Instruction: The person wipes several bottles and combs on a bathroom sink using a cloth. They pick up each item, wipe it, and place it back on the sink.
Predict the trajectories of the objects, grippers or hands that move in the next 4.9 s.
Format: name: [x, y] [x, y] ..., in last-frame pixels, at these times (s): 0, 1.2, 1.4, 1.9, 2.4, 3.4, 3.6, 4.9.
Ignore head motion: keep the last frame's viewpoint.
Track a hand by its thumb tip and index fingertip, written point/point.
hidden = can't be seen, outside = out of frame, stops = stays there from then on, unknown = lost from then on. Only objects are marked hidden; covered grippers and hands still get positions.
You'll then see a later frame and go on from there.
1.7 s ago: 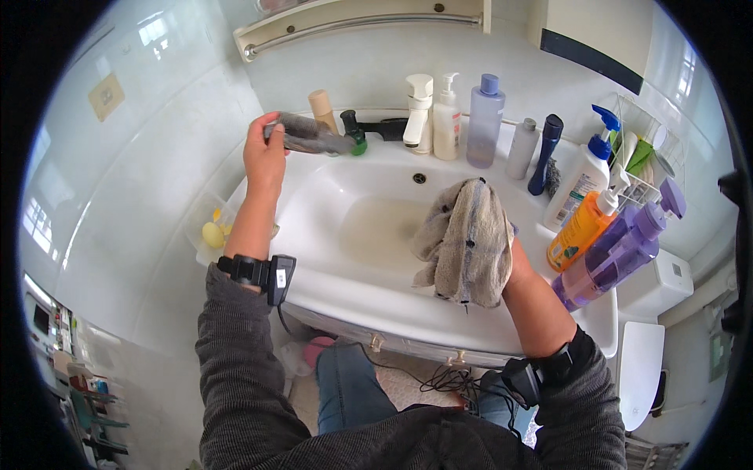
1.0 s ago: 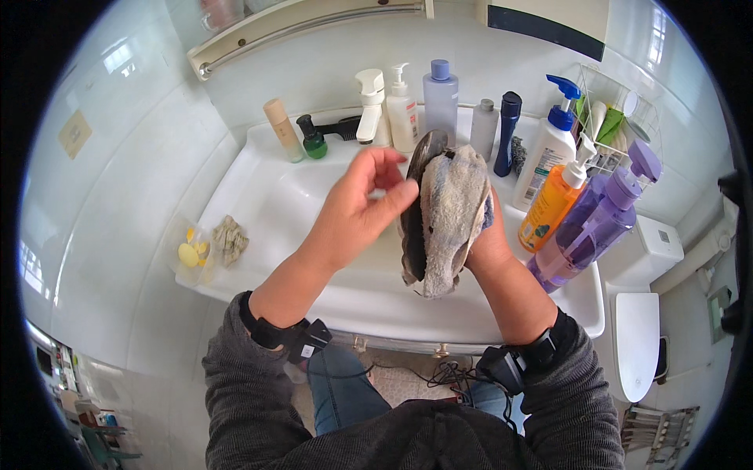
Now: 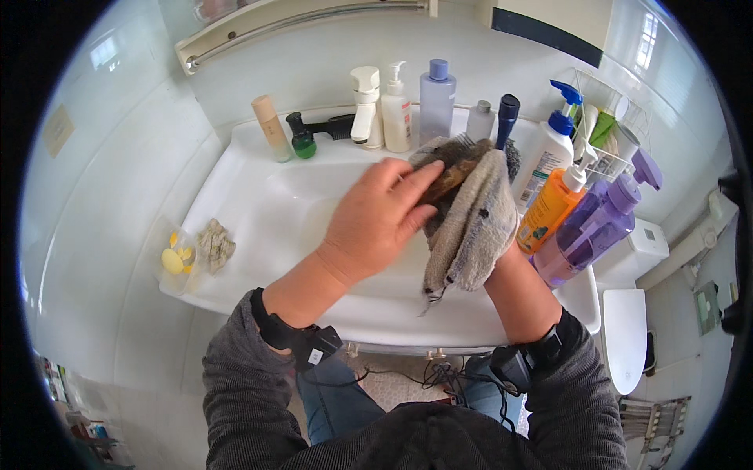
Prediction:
gray-beige cloth: [475, 220] [427, 236] [407, 268] [397, 290] [403, 280] [443, 245] [442, 245] [428, 234]
dark brown wooden comb: [452, 174] [359, 167] [371, 177] [434, 186] [421, 178] [385, 232] [385, 235] [454, 126]
left hand: [428, 217]/[439, 170] [337, 187]/[349, 169] [350, 180]/[359, 183] [413, 188]/[421, 183] [385, 184]/[394, 161] [322, 130]/[319, 106] [326, 128]/[318, 103] [434, 142]/[431, 130]
right hand: [460, 171]/[436, 159] [404, 230]/[395, 199] [387, 277]/[378, 255] [383, 307]/[372, 289] [398, 298]/[375, 267] [422, 230]/[421, 207] [422, 236]/[420, 211] [405, 235]/[407, 206]

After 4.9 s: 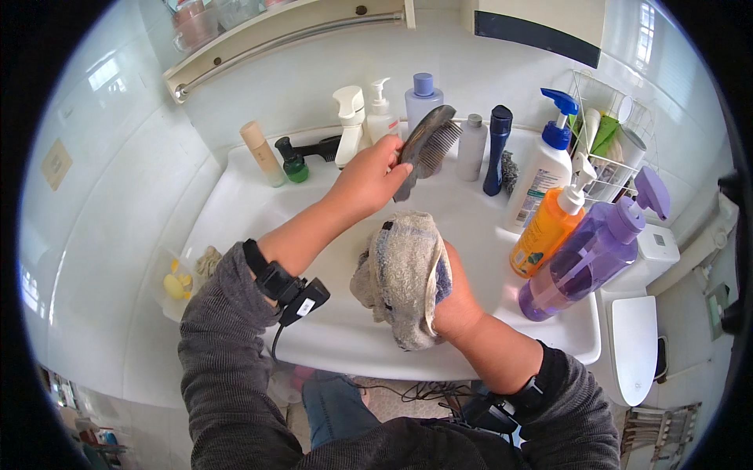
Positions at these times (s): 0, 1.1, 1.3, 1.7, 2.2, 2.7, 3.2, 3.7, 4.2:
dark brown wooden comb: [426, 147] [454, 143] [456, 155] [456, 156] [445, 159] stops
black plastic comb: [320, 148] [320, 148] [320, 148] [320, 148] [320, 148] [320, 148] [329, 143] [318, 120] [296, 97]
left hand: [407, 167]/[404, 152] [447, 158]/[447, 143] [440, 177]/[454, 148] [434, 168]/[454, 150] [365, 193]/[368, 192] [331, 162]/[331, 164] [334, 146]/[338, 139] [321, 125]/[322, 121] [294, 105]/[293, 99]
right hand: [377, 281]/[378, 247] [369, 289]/[368, 253] [370, 288]/[369, 254] [370, 290]/[370, 253] [386, 273]/[388, 239] [400, 265]/[398, 240] [406, 271]/[406, 241] [412, 265]/[406, 229] [399, 262]/[399, 237]

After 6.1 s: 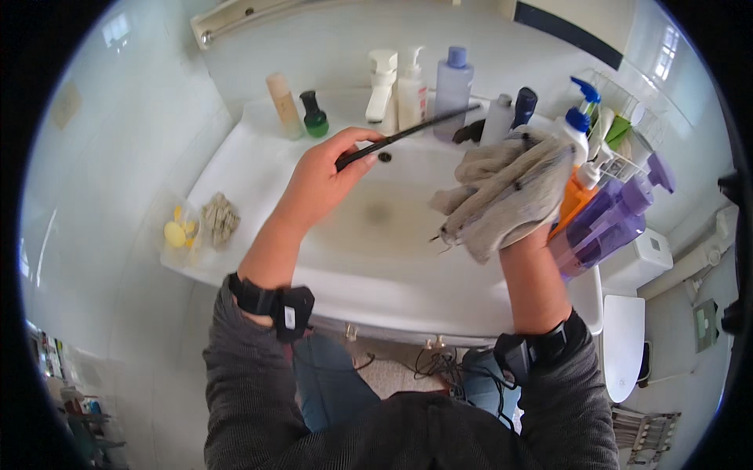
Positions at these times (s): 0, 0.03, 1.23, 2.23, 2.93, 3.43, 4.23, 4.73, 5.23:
gray-beige cloth: [506, 194] [508, 194] [490, 196] [463, 203] [448, 212] [440, 218] [447, 206] [438, 216] [435, 206]
black plastic comb: [405, 134] [407, 148] [372, 169] [374, 170] [353, 170] [339, 149] [377, 171] [353, 159] [355, 155]
left hand: [372, 160]/[375, 143] [372, 168]/[376, 151] [338, 164]/[360, 161] [406, 142]/[401, 157] [398, 130]/[395, 145] [323, 98]/[342, 114] [408, 136]/[399, 151] [358, 107]/[363, 134] [347, 104]/[356, 130]
right hand: [543, 152]/[513, 133] [546, 154]/[517, 136] [516, 151]/[485, 148] [453, 176]/[449, 159] [434, 189]/[427, 165] [432, 198]/[427, 180] [430, 187]/[429, 162] [423, 200]/[422, 174] [427, 192]/[427, 168]

